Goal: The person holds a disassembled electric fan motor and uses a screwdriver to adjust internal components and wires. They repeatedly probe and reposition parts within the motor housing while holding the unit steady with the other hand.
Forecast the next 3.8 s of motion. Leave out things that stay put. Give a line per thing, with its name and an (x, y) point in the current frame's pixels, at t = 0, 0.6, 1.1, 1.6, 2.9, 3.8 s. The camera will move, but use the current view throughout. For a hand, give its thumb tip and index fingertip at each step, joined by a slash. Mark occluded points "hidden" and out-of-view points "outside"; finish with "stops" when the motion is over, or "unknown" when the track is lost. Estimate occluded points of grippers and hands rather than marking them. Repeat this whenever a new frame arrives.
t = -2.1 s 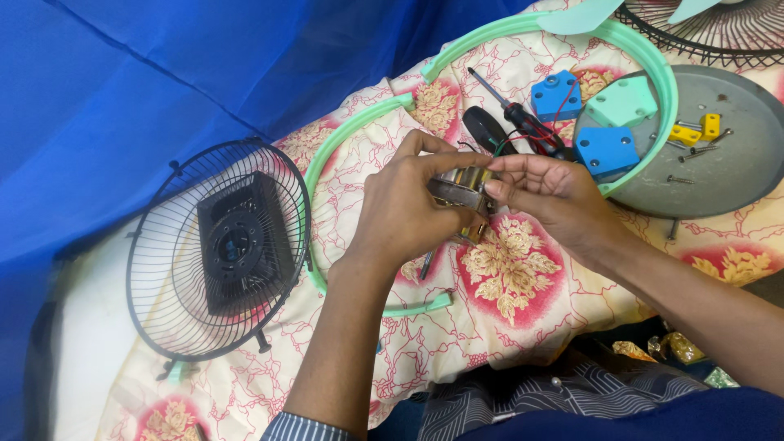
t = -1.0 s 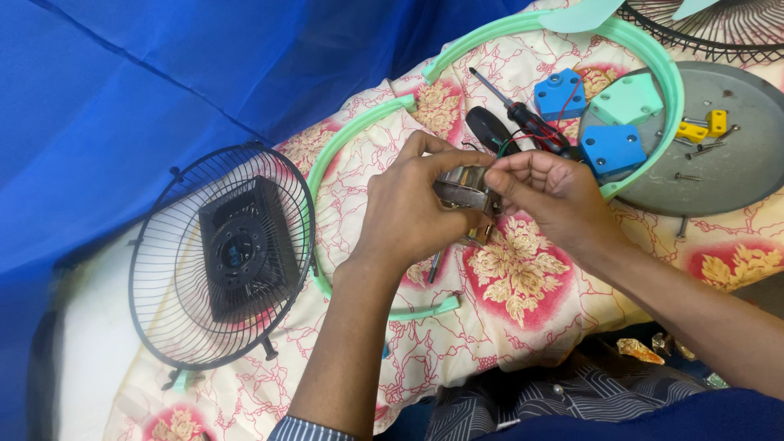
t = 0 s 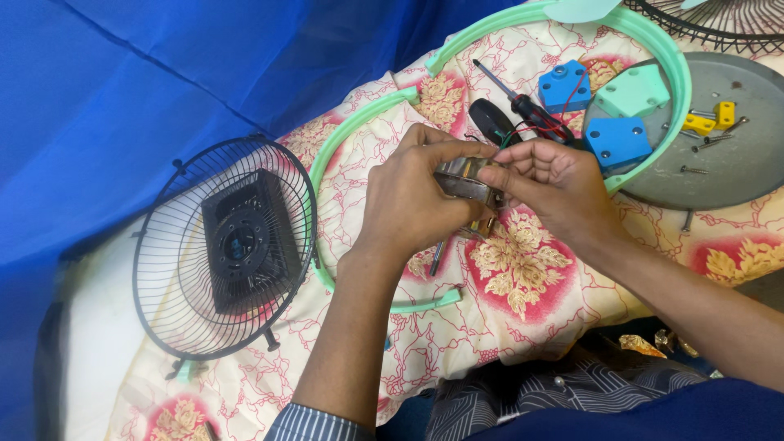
metal fan motor with wires: (468, 187) (467, 189) (465, 187) (467, 188) (419, 193) (415, 197)
small red and black screwdriver: (523, 105) (523, 105) (523, 105) (523, 105) (531, 107) (539, 105)
left hand: (482, 212)/(487, 153) (483, 215)/(483, 158) (483, 213)/(484, 152) (477, 204)/(481, 155) (426, 159)/(383, 152) (415, 159)/(391, 161)
right hand: (499, 175)/(491, 161) (495, 180)/(497, 168) (493, 178)/(503, 164) (481, 178)/(490, 169) (547, 193)/(561, 146) (586, 132)/(596, 111)

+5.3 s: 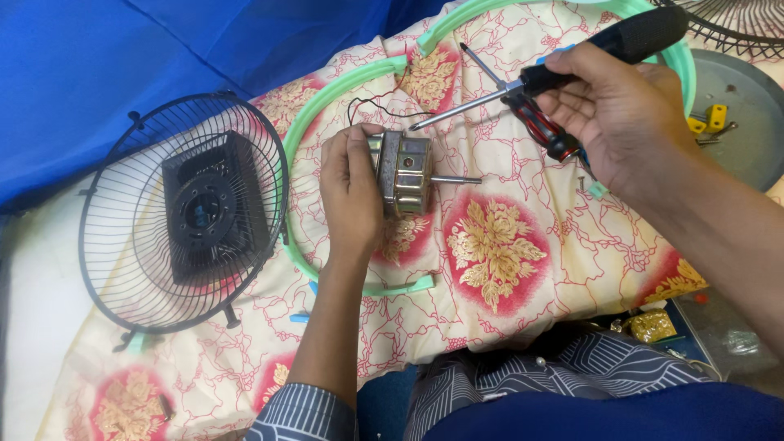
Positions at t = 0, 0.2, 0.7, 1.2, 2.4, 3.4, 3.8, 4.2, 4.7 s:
large black-handled screwdriver: (545, 77) (540, 89) (529, 116) (533, 96) (534, 81) (528, 66) (524, 63) (517, 65) (516, 51)
right hand: (560, 55)/(561, 59) (554, 70)/(555, 72) (526, 96)/(535, 107) (538, 69)/(542, 77) (532, 57)/(537, 76) (545, 52)/(525, 44) (527, 47)/(528, 57) (515, 58)/(514, 68) (529, 39)/(525, 43)

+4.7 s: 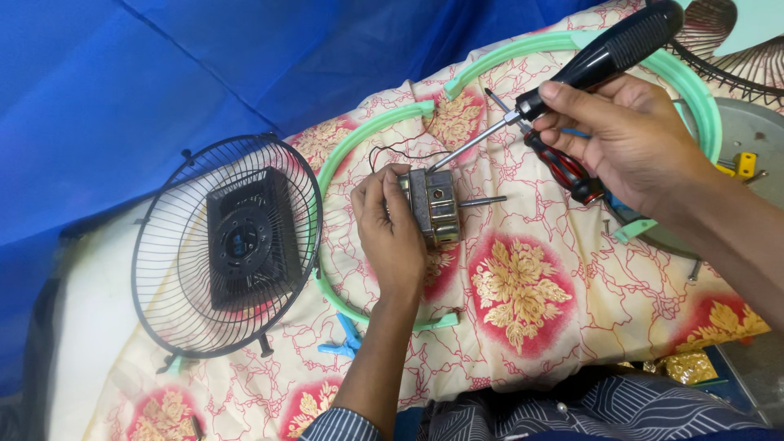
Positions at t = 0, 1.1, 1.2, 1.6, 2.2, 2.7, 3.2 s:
large black-handled screwdriver: (541, 100) (520, 123) (549, 109) (555, 126) (552, 124) (558, 118) (560, 104)
left hand: (389, 179)/(404, 171) (393, 172)/(405, 156) (405, 176)/(409, 163) (400, 171)/(409, 161) (398, 173)/(410, 163) (399, 172)/(409, 162) (406, 174)/(410, 171)
right hand: (554, 92)/(550, 94) (531, 105)/(530, 110) (559, 86)/(560, 96) (562, 104)/(562, 115) (559, 102)/(560, 115) (563, 108)/(555, 114) (551, 88)/(552, 94)

